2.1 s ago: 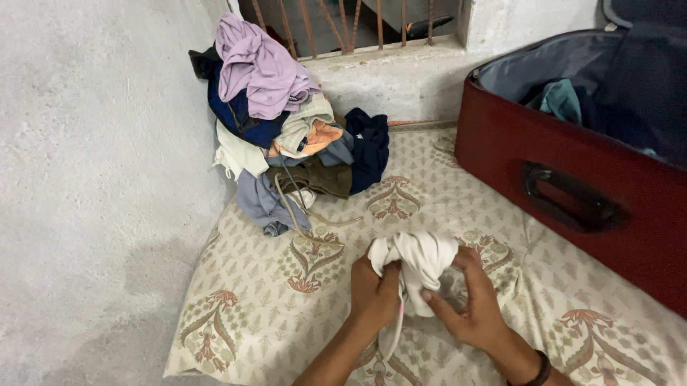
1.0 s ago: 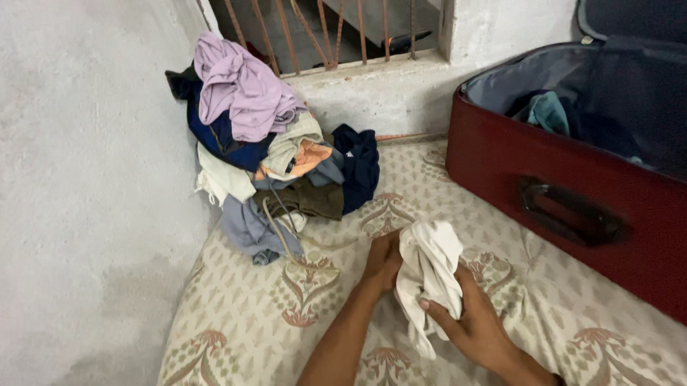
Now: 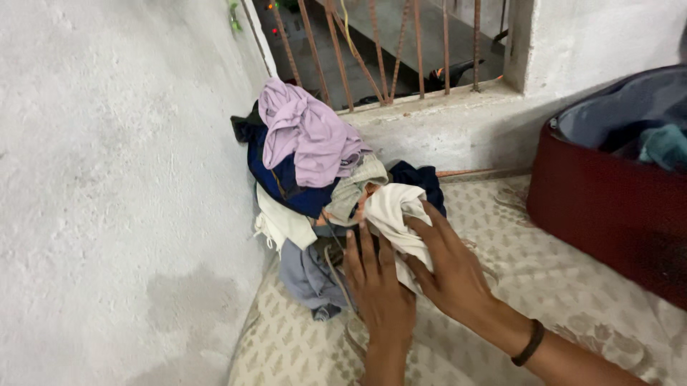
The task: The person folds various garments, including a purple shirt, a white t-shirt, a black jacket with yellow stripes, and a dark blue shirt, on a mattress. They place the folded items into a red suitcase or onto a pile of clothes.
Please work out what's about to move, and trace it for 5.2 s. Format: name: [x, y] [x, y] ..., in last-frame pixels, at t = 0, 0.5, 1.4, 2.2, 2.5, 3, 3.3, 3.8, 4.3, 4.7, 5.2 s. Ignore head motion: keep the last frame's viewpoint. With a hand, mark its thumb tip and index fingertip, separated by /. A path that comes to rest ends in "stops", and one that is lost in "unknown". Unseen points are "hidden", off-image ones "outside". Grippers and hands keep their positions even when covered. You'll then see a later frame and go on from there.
white crumpled garment: [398, 220] [343, 123] [320, 118] [412, 172] stops
left hand: [394, 262]/[382, 232] [348, 184]/[330, 141] [329, 162]/[315, 133] [347, 215]/[321, 174] [383, 245]/[355, 207] [544, 280]/[520, 222] outside/[676, 179] outside outside outside outside
right hand: [408, 259]/[411, 218] [351, 152]/[348, 112] [321, 150]/[321, 101] [407, 239]/[389, 184] [452, 266]/[428, 207] [583, 320]/[542, 234] outside outside outside outside outside

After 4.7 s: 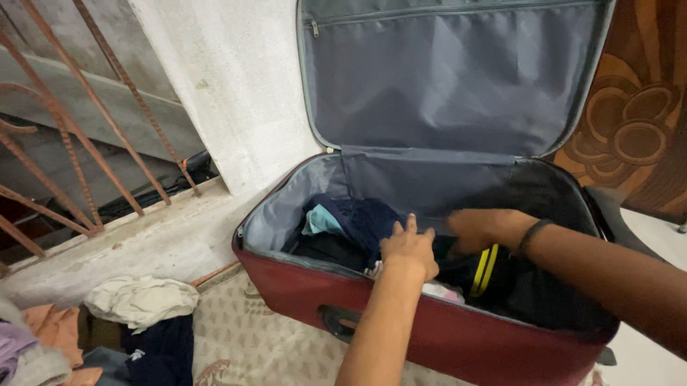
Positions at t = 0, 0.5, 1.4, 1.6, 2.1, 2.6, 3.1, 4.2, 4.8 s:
black garment with yellow stripes: [481, 270] [481, 270] [476, 276] [482, 274] [492, 228] [429, 294] outside outside outside
left hand: [427, 266]/[430, 230] [440, 279]/[430, 232] [440, 279]/[414, 227] [449, 277]/[420, 218] [445, 215]/[390, 191] [353, 285]/[378, 240] outside outside outside
right hand: [458, 258]/[461, 238] [454, 277]/[455, 232] [455, 263]/[457, 250] [463, 260]/[460, 237] [492, 211]/[503, 196] [422, 277]/[405, 230] outside outside outside

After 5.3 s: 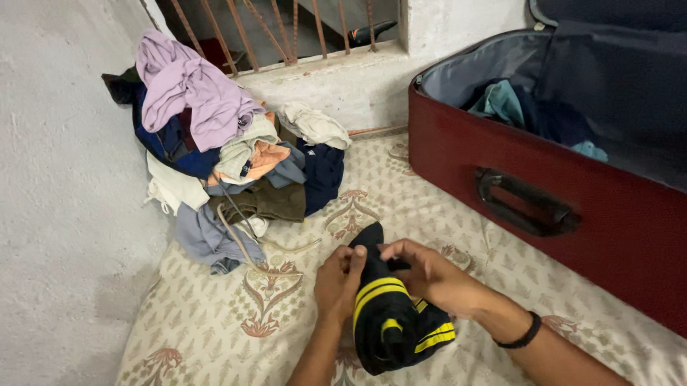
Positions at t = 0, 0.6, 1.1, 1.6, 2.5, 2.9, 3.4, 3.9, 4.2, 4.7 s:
black garment with yellow stripes: [389, 306] [379, 298] [381, 294] [391, 296] [390, 297] [399, 302] [395, 304] [381, 298] [376, 291] [381, 291]
left hand: [361, 248]/[359, 260] [335, 271]/[340, 268] [332, 257]/[329, 252] [378, 319]/[377, 273] [333, 285]/[327, 235] [365, 287]/[350, 278] [371, 288]/[357, 278] [304, 251]/[294, 243] [287, 247]/[272, 248] [349, 263]/[344, 246]
right hand: [400, 293]/[380, 260] [391, 299]/[404, 244] [418, 275]/[417, 248] [410, 265]/[406, 239] [431, 267]/[412, 241] [390, 299]/[380, 283] [394, 298]/[385, 291] [388, 309]/[397, 301] [403, 281]/[407, 276] [398, 260]/[396, 247]

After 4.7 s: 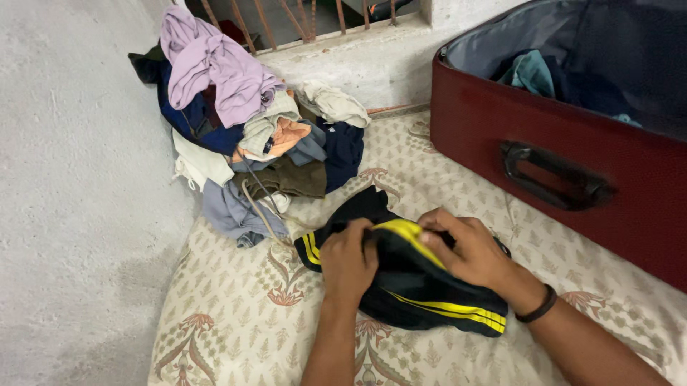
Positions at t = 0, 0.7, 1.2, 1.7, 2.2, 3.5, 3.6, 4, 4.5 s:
black garment with yellow stripes: [404, 270] [413, 271] [395, 267] [393, 265] [394, 254] [394, 249] [392, 249] [400, 259] [379, 249]
left hand: [370, 243]/[365, 226] [390, 249]/[385, 214] [340, 233]/[337, 223] [343, 233]/[302, 223] [314, 233]/[270, 232] [444, 326]/[419, 298] [436, 296]/[414, 291] [365, 234]/[361, 245] [317, 243]/[316, 229]
right hand: [422, 239]/[419, 226] [429, 226]/[418, 213] [408, 292]/[399, 245] [414, 240]/[415, 235] [449, 219]/[468, 186] [424, 234]/[425, 228] [424, 232]/[425, 227] [427, 230]/[440, 217] [430, 264]/[411, 210]

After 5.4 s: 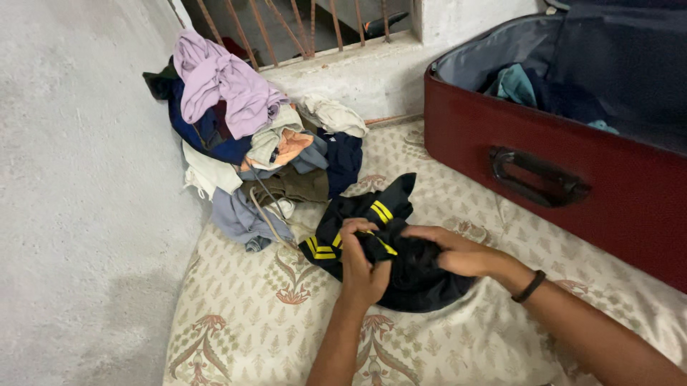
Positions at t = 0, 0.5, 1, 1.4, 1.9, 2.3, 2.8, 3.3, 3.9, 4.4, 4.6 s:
black garment with yellow stripes: [399, 249] [398, 245] [378, 230] [388, 221] [371, 173] [413, 197] [397, 210] [367, 197] [341, 192] [346, 212] [388, 194]
left hand: [382, 250]/[366, 224] [376, 235]/[361, 216] [316, 221]/[313, 199] [339, 207]/[308, 192] [278, 137]/[252, 108] [310, 192]/[305, 165] [275, 150]/[315, 142] [325, 124]/[348, 118] [285, 116]/[298, 101] [264, 133]/[276, 124] [287, 147]/[314, 141]
right hand: [442, 264]/[403, 241] [407, 239]/[388, 219] [432, 217]/[404, 192] [463, 171]/[424, 157] [490, 66]/[477, 6] [495, 66]/[476, 36] [436, 87]/[429, 103] [389, 123]/[364, 87] [367, 326]/[350, 271] [393, 260]/[362, 194] [395, 181]/[368, 99]

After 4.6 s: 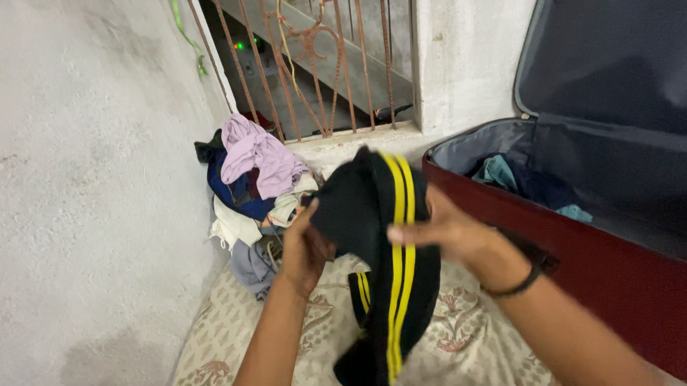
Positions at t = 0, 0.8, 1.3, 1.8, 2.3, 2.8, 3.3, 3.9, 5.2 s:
black garment with yellow stripes: [386, 247] [358, 228] [357, 240] [362, 227] [366, 258] [379, 221] [355, 195] [292, 117] [263, 164]
left hand: [312, 205]/[333, 202] [327, 214]/[337, 191] [324, 164]/[331, 141] [334, 164]/[337, 142] [371, 204]/[329, 167] [348, 258]/[324, 224] [353, 280]/[314, 242] [269, 201]/[241, 177] [271, 201]/[240, 176]
right hand: [390, 235]/[375, 177] [380, 141]/[362, 138] [369, 233]/[381, 227] [346, 291]/[355, 243] [358, 287]/[365, 250] [358, 258]/[377, 228] [334, 228]/[361, 191] [285, 145]/[305, 119] [270, 201]/[274, 169]

